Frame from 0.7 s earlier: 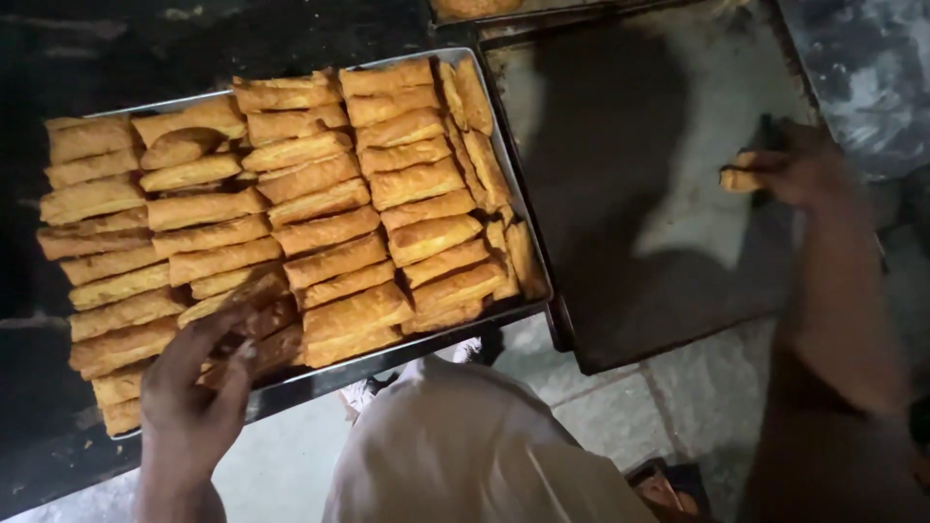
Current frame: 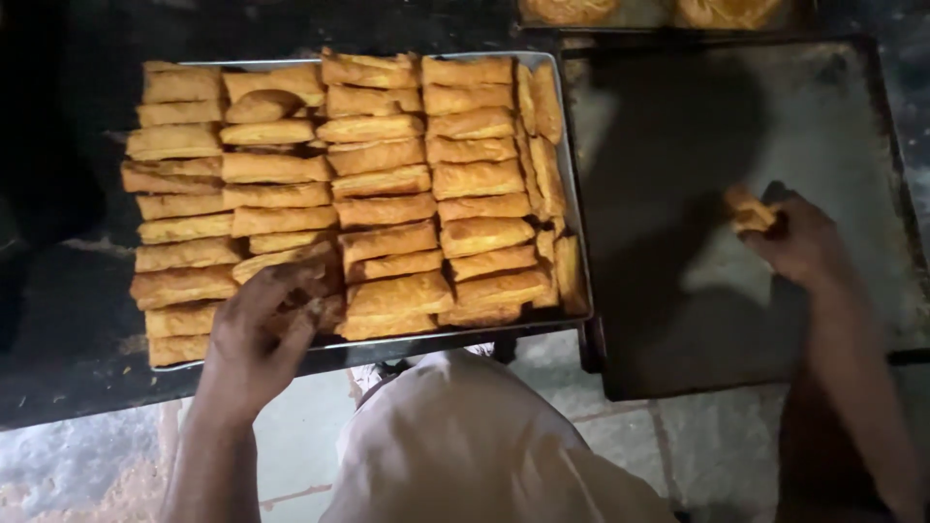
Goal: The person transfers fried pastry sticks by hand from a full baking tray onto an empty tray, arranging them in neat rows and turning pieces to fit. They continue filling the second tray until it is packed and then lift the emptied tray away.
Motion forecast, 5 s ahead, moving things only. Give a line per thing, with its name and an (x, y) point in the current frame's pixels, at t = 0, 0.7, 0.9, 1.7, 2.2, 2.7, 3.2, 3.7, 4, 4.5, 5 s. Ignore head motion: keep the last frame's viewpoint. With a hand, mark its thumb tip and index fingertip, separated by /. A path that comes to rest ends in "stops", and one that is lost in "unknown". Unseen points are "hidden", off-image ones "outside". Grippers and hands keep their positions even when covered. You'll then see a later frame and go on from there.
golden pastry stick: (750, 212) (587, 65) (586, 51) (577, 83) (573, 84) (562, 102) stops
empty dark metal baking tray: (738, 218) (738, 218) (738, 218) (738, 218) (738, 218) (738, 218) (738, 218) (814, 240) (742, 210) (722, 210) (786, 307)
left hand: (306, 315)/(310, 271) (279, 316)/(267, 283) (264, 322)/(254, 289) (282, 317)/(275, 283) (317, 317)/(313, 282) (340, 315)/(335, 283) (460, 282)/(471, 246) (527, 291)/(545, 259) (498, 322)/(518, 292) (448, 347)/(468, 316) (507, 379)/(525, 357)
right hand: (742, 237)/(764, 212) (589, 73)/(625, 73) (605, 73)/(613, 62) (571, 119)/(581, 85) (562, 127)/(584, 75) (673, 221)/(675, 176) (806, 388)/(865, 403) (690, 362)/(715, 351) (705, 337)/(683, 316) (718, 318)/(698, 294) (788, 449)/(767, 413)

